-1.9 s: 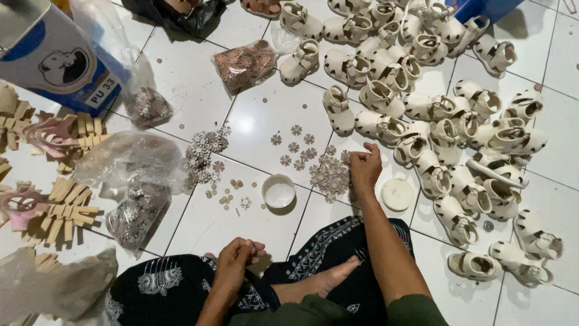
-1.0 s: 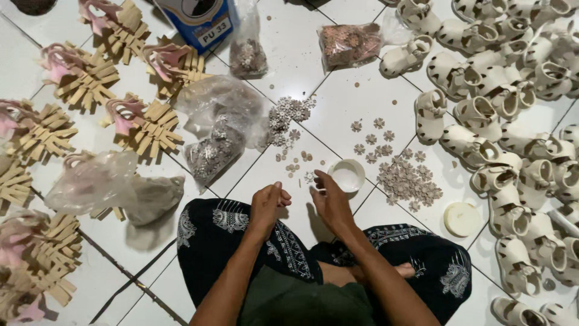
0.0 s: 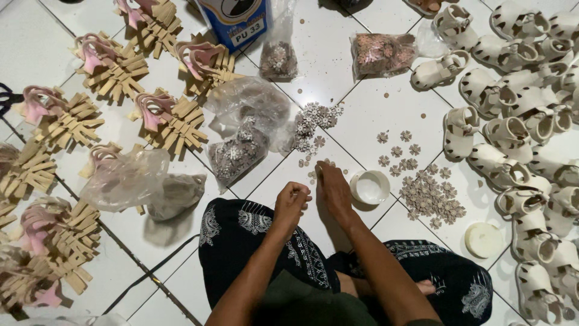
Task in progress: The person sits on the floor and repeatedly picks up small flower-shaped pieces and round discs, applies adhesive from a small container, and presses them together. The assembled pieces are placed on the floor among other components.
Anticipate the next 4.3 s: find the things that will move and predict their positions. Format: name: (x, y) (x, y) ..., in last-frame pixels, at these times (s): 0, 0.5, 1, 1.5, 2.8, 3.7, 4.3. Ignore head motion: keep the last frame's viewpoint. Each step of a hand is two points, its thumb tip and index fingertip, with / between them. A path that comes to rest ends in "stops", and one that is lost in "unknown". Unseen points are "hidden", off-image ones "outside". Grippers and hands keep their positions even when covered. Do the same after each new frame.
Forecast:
small flower-shaped piece: (330, 186) (330, 186) (329, 184) (327, 208) (329, 212) (333, 215) (330, 217)
left hand: (307, 189)/(308, 192) (306, 187)/(308, 195) (311, 191)/(310, 195) (323, 204)/(321, 208) (318, 206)/(324, 206) (325, 207)/(332, 206) (323, 206)/(329, 208)
right hand: (318, 173)/(318, 163) (335, 200)/(337, 187) (327, 189)/(328, 171) (332, 208)/(329, 189) (344, 225)/(347, 213) (337, 227)/(335, 211) (337, 229)/(335, 214)

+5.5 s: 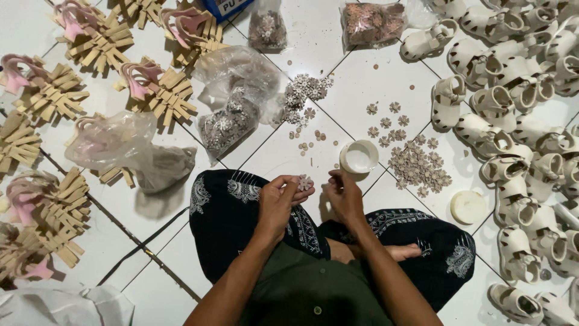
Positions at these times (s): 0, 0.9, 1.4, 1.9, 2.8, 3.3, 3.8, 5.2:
small flower-shaped piece: (305, 183) (321, 184) (322, 186) (323, 187) (326, 188) (329, 190) (334, 192) (335, 197)
left hand: (296, 177)/(304, 181) (313, 178)/(321, 181) (313, 180)/(322, 183) (315, 181)/(323, 183) (318, 183)/(326, 185) (322, 184)/(329, 187) (325, 186)/(335, 189) (335, 197)/(338, 195)
right hand: (330, 185)/(332, 171) (351, 195)/(360, 175) (351, 196)/(358, 178) (351, 196)/(355, 180) (351, 196)/(358, 180) (339, 196)/(355, 172) (351, 189)/(364, 169) (345, 196)/(354, 174)

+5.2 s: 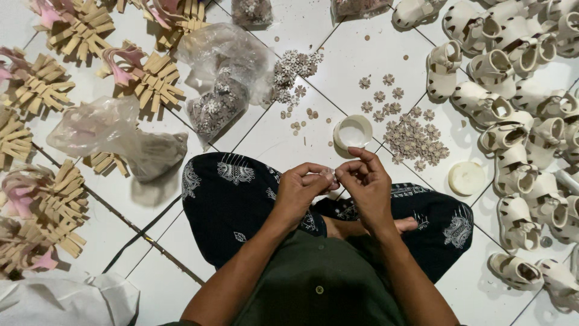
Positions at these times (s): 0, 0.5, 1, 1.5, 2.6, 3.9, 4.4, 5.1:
small flower-shaped piece: (329, 176) (326, 177) (329, 181) (333, 187) hidden hidden hidden hidden
left hand: (329, 175)/(332, 173) (312, 163)/(329, 171) (307, 162)/(330, 175) (330, 182)/(332, 184) (292, 172)/(295, 176) (290, 137)/(299, 148) (291, 141)/(297, 150) (278, 137)/(282, 140)
right hand: (340, 174)/(348, 151) (345, 170)/(352, 151) (338, 175)/(349, 151) (339, 180)/(348, 155) (402, 116)/(412, 106) (316, 123)/(318, 103) (336, 111)/(341, 89) (317, 130)/(328, 119)

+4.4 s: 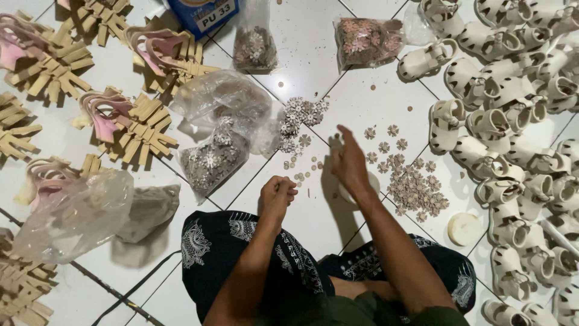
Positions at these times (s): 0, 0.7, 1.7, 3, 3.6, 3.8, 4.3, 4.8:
small round disc: hidden hidden hidden hidden (323, 193) (323, 197) (320, 209) (319, 215)
left hand: (287, 178)/(293, 187) (274, 175)/(277, 177) (275, 175)/(278, 177) (275, 175)/(278, 179) (286, 181)/(287, 183) (306, 194)/(309, 200) (312, 203)/(314, 204) (315, 211)/(316, 211)
right hand: (333, 149)/(340, 126) (314, 168)/(325, 156) (317, 173)/(321, 158) (315, 198)/(320, 175) (319, 195)/(323, 179) (322, 201)/(330, 185) (327, 209)/(334, 188) (325, 212)/(330, 192)

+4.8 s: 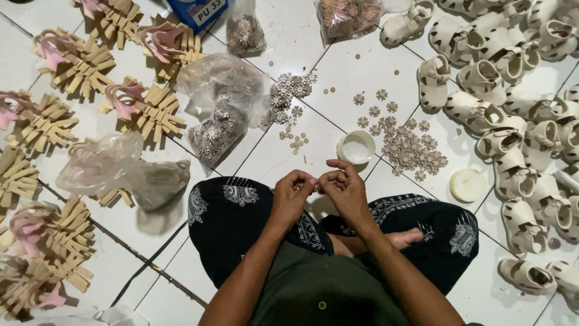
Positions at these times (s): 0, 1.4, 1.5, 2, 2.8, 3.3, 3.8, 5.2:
small flower-shaped piece: (297, 111) (297, 111) (297, 111) (297, 111) hidden hidden (290, 160) (324, 177)
small round disc: (318, 183) (321, 181) (319, 182) (317, 178) (316, 154) stops
left hand: (315, 180)/(316, 181) (318, 184)/(317, 176) (313, 185)/(316, 180) (298, 170)/(310, 170) (295, 125)/(298, 109) (291, 134)/(289, 133) (285, 166)/(289, 161) (318, 178)/(326, 177)
right hand: (323, 180)/(328, 163) (325, 184)/(333, 162) (325, 183)/(333, 162) (324, 182)/(332, 159) (332, 186)/(335, 167) (340, 176)/(352, 155) (338, 174)/(351, 159) (332, 196)/(326, 178)

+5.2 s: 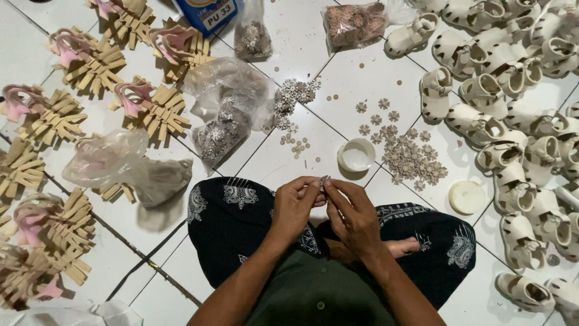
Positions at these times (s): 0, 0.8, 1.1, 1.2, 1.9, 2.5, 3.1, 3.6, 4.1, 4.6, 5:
small flower-shaped piece: (324, 181) (322, 189) (320, 189) (315, 188) (313, 185) (310, 186) (289, 182) (315, 184) (322, 185) (326, 188) (331, 190)
small round disc: (318, 159) (318, 159) (318, 159) (318, 159) (318, 159) (318, 159) (332, 174) (345, 189) (359, 188) (366, 190) (358, 200)
left hand: (318, 183)/(326, 183) (313, 186)/(322, 189) (312, 186)/(320, 188) (308, 186)/(316, 189) (306, 184)/(314, 186) (304, 184)/(311, 186) (285, 184)/(292, 186) (306, 183)/(315, 185) (311, 181)/(320, 184) (314, 184)/(322, 187) (319, 185)/(326, 186)
right hand: (331, 201)/(326, 183) (339, 203)/(337, 187) (342, 199)/(341, 184) (347, 178)/(356, 163) (343, 193)/(339, 184) (333, 195)/(331, 182) (319, 169)/(319, 156) (346, 190)/(353, 177) (363, 187)/(377, 163) (372, 189)/(381, 167) (361, 200)/(371, 180)

